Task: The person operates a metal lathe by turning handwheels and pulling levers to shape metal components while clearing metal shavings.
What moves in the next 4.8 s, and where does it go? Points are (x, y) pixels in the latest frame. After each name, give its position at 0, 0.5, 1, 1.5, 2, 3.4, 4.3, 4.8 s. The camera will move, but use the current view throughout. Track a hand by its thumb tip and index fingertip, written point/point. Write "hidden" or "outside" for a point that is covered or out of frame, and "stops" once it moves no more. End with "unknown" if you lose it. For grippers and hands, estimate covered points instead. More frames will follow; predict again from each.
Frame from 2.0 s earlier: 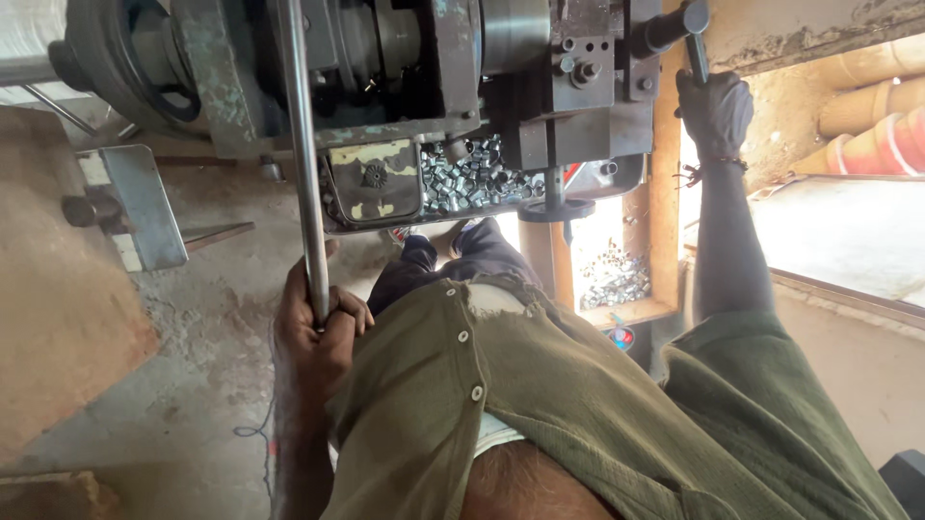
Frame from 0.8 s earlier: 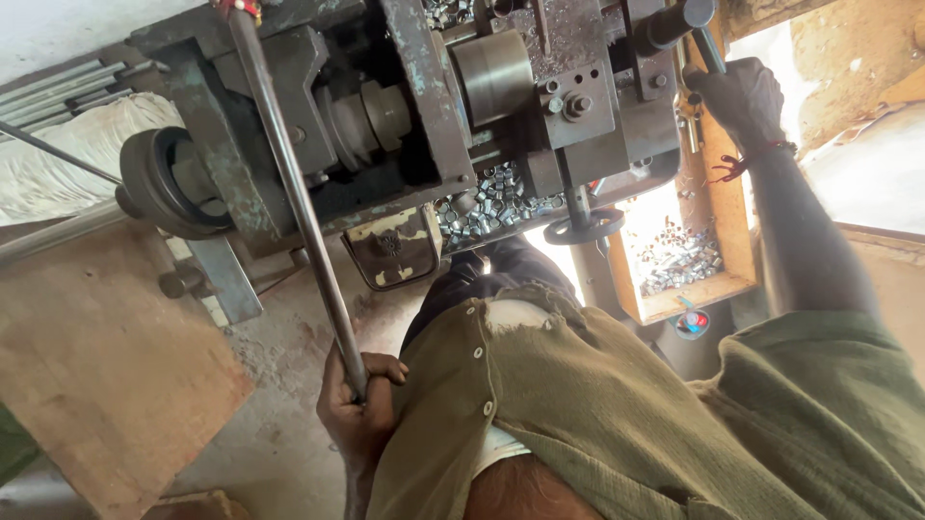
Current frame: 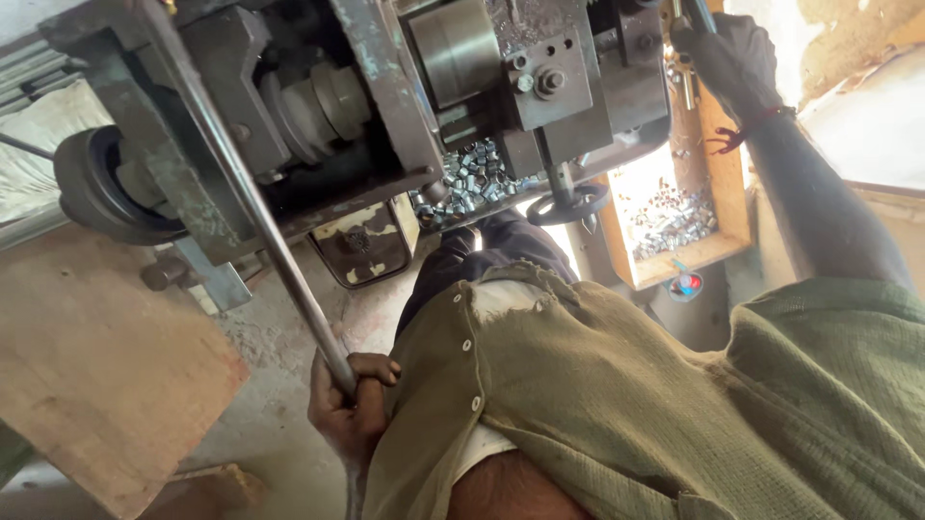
long shiny steel lever with red cloth: (249, 195) (250, 204) (259, 203) (247, 215) (228, 226) (176, 223) (196, 215) (207, 241)
grey feed lever with round hub: (727, 72) (725, 74) (724, 77) hidden hidden (722, 130) stops
round metal handwheel: (567, 204) (567, 204) (567, 204) (567, 204) (567, 204) (567, 204) (548, 232) (537, 224)
left hand: (367, 375)/(344, 326) (373, 379)/(337, 325) (374, 382)/(346, 325) (372, 383)/(337, 324) (368, 388)/(330, 329) (127, 441)/(133, 405) (129, 410)/(146, 400) (157, 414)/(155, 400)
right hand: (683, 30)/(693, 49) (680, 32)/(685, 46) (677, 33)/(688, 58) (688, 47)/(689, 59) (699, 62)/(682, 65) (610, 236)/(614, 216) (524, 229)/(526, 229) (527, 220)/(531, 219)

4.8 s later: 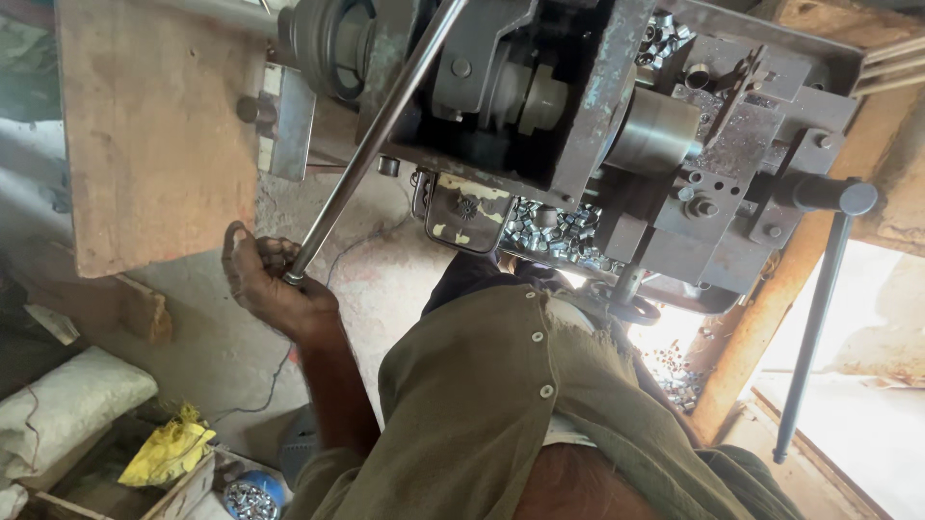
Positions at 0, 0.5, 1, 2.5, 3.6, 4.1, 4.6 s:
long shiny steel lever with red cloth: (379, 133) (406, 131) (390, 116) (389, 109) (387, 114) (383, 113) (353, 105)
left hand: (239, 241)/(241, 227) (277, 243)/(280, 229) (271, 246)/(273, 231) (270, 242)/(269, 259) (279, 243)/(280, 258) (271, 246)/(279, 268) (232, 246)/(229, 243)
right hand: (580, 288)/(581, 289) (581, 289)/(583, 289) (582, 301)/(584, 300) (578, 294)/(584, 291) (571, 289)/(579, 286) (572, 290)/(580, 286) (559, 290)/(570, 292)

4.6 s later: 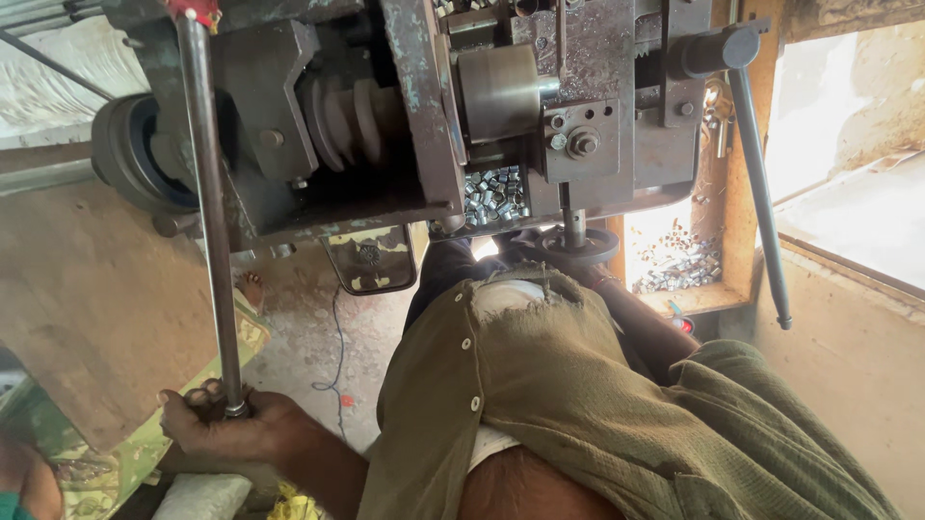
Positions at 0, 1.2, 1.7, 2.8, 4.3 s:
long shiny steel lever with red cloth: (214, 217) (162, 224) stops
left hand: (175, 406)/(173, 403) (74, 420)/(96, 419) (76, 414)/(99, 417) stops
right hand: (530, 250)/(543, 244) (568, 276)/(553, 264) (544, 269)/(537, 262) (579, 252)/(567, 256) (646, 240)/(607, 274)

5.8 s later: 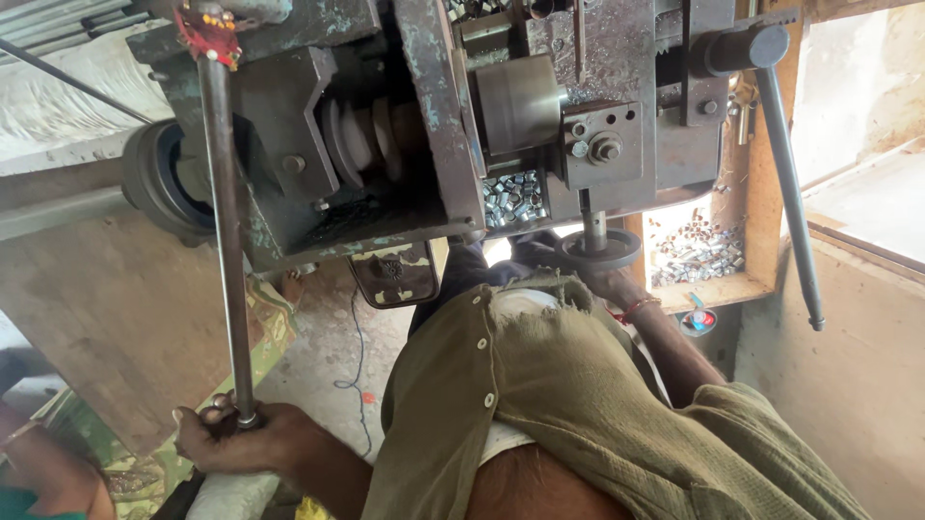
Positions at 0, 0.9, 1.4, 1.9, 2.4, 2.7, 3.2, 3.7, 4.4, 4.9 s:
long shiny steel lever with red cloth: (228, 238) (239, 246) (216, 245) (207, 253) (204, 249) (203, 246) (202, 245) (206, 241) (230, 247) (211, 250)
left hand: (175, 422)/(191, 424) (208, 422)/(208, 413) (135, 435)/(152, 434) (131, 433)/(148, 433) (127, 433)/(143, 433) (124, 432)/(139, 432) (123, 432)/(139, 431) (127, 428)/(144, 425) (201, 418)/(175, 422) (129, 437)/(146, 433)
right hand: (571, 257)/(567, 252) (561, 260)/(566, 265) (556, 260)/(560, 264) (568, 263)/(560, 254) (657, 246)/(614, 274) (666, 244)/(629, 281) (663, 241)/(626, 277) (621, 264)/(606, 268) (557, 258)/(559, 265) (618, 259)/(611, 256)

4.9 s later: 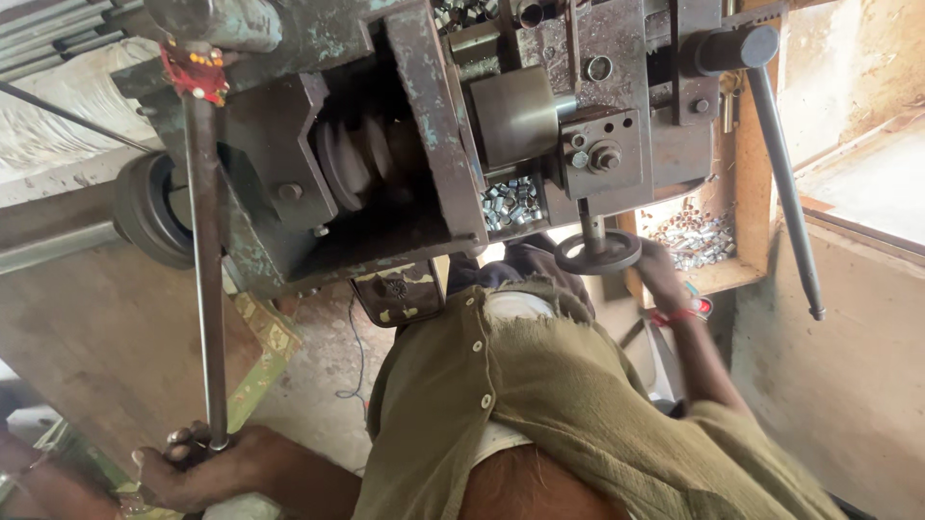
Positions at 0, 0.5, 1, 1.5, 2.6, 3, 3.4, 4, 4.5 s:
long shiny steel lever with red cloth: (208, 269) (207, 265) (206, 262) (209, 264) (236, 266) (238, 265) (236, 266) (220, 269) (213, 271)
left hand: (137, 463)/(154, 457) (136, 452)/(147, 452) (135, 455)/(147, 448) (139, 453)/(152, 448) (194, 450)/(211, 453) (198, 448)/(213, 451) (192, 448)/(211, 455) (147, 457)/(158, 453) (142, 463)/(156, 460)
right hand: (618, 255)/(611, 252) (660, 248)/(616, 257) (669, 244)/(637, 283) (594, 265)/(589, 281) (565, 267)/(564, 257) (565, 267)/(563, 257) (563, 261)/(575, 263) (574, 287)/(566, 264) (596, 274)/(587, 281)

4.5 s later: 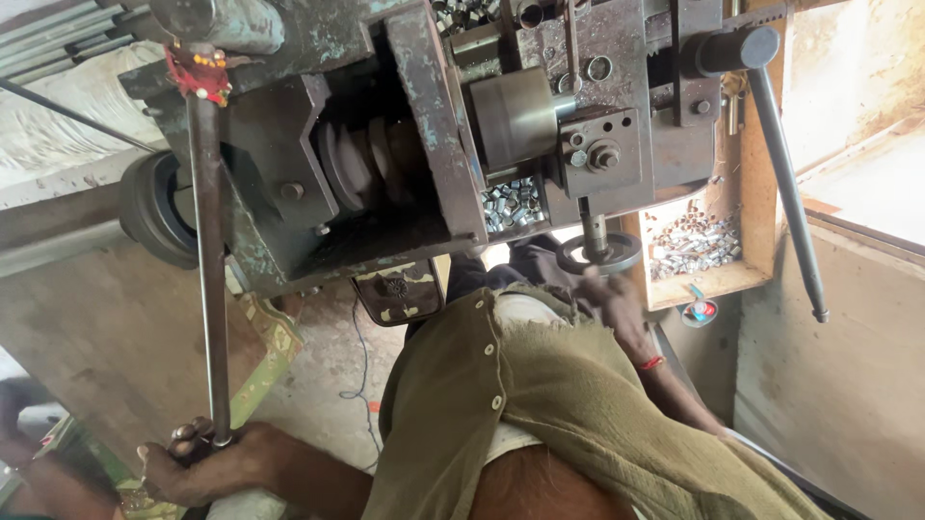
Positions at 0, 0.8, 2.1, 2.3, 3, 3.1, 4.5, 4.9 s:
long shiny steel lever with red cloth: (212, 267) (207, 265) (224, 257) (211, 262) (210, 263) (207, 264) (234, 264) (220, 266)
left hand: (140, 458)/(154, 456) (137, 456)/(149, 454) (193, 447)/(169, 457) (135, 453)/(157, 448) (134, 450)/(145, 449) (132, 452)/(145, 449) (193, 440)/(186, 447) (139, 457)/(154, 449)
right hand: (594, 272)/(585, 279) (669, 241)/(636, 281) (591, 261)/(604, 251) (563, 278)/(558, 268) (660, 250)/(618, 262) (662, 247)/(625, 280) (578, 278)/(568, 258) (592, 276)/(580, 268)

